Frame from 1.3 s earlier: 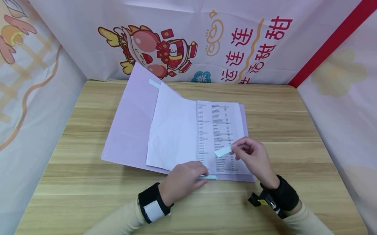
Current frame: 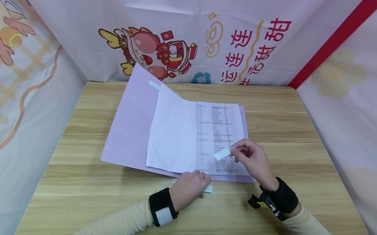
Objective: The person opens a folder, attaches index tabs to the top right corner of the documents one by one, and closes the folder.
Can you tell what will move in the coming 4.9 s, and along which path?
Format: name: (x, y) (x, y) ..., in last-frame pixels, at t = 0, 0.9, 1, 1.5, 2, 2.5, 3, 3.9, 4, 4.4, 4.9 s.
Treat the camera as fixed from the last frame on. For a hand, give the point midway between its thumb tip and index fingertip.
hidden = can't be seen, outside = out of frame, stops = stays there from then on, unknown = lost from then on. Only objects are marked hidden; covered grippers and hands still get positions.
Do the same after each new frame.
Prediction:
light blue index tab: (223, 154) (223, 152) (224, 151) (236, 135) (244, 116) (244, 105) (240, 105) (241, 108) stops
left hand: (203, 189) (203, 189) (204, 189) (206, 166) (223, 126) (234, 104) (230, 104) (231, 119) stops
right hand: (229, 149) (229, 148) (230, 147) (240, 132) (248, 113) (248, 104) (244, 104) (242, 108) stops

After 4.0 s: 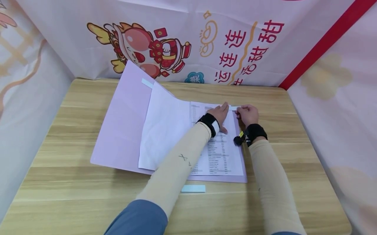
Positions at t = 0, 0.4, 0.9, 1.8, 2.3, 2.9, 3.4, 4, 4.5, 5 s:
right hand: (235, 108) (235, 108) (235, 108) (235, 108) (235, 107) (228, 109) stops

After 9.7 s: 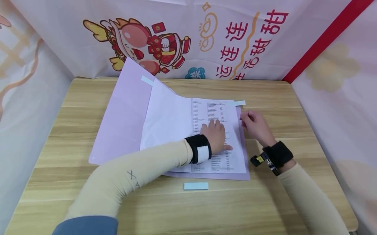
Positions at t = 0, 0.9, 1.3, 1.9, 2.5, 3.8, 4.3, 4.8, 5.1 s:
light blue index tab: (236, 103) (236, 103) (236, 103) (236, 103) (236, 103) (236, 103) (236, 103) (237, 97) (230, 91)
printed document page: (217, 124) (217, 124) (217, 124) (217, 124) (217, 124) (222, 133) (222, 132) (221, 131) (221, 129)
left hand: (224, 136) (220, 146) (219, 150) unknown
right hand: (237, 117) (237, 145) (237, 148) (238, 150) (236, 150) (236, 140) (233, 139) (235, 138) (234, 135)

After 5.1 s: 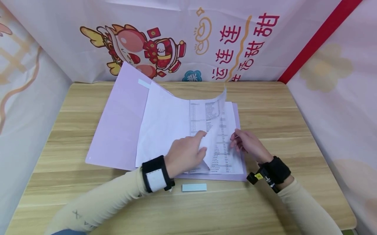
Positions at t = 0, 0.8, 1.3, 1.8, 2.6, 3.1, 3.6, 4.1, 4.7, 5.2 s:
light blue index tab: (224, 92) (174, 75) (159, 84) (145, 102) stops
printed document page: (210, 129) (172, 127) (167, 128) (163, 131) (161, 135) (162, 136) (161, 136) stops
lilac plastic folder: (168, 133) (168, 133) (168, 133) (167, 133) (168, 135) (171, 136) (173, 136) stops
left hand: (204, 141) (151, 138) (140, 142) (135, 147) (133, 158) (136, 161) stops
right hand: (230, 136) (213, 126) (185, 123) (178, 122) (175, 123) (175, 123) (172, 126) (161, 131) (163, 133) (163, 136)

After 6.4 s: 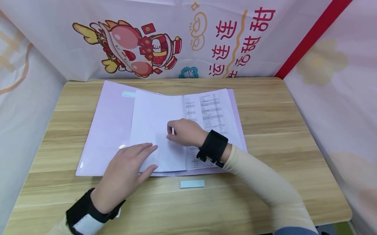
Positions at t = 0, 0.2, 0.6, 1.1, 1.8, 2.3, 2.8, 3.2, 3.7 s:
pad of light blue index tabs: (192, 184) (192, 184) (192, 184) (192, 184) (192, 185) (193, 186) (193, 178) (195, 172) (195, 167)
left hand: (154, 157) (160, 161) (170, 171) (174, 177) (167, 171) (168, 171) (168, 170) (174, 167) (183, 160)
right hand: (166, 137) (172, 140) (187, 155) (193, 181) (197, 187) (197, 188) (198, 181) (200, 175) (199, 167)

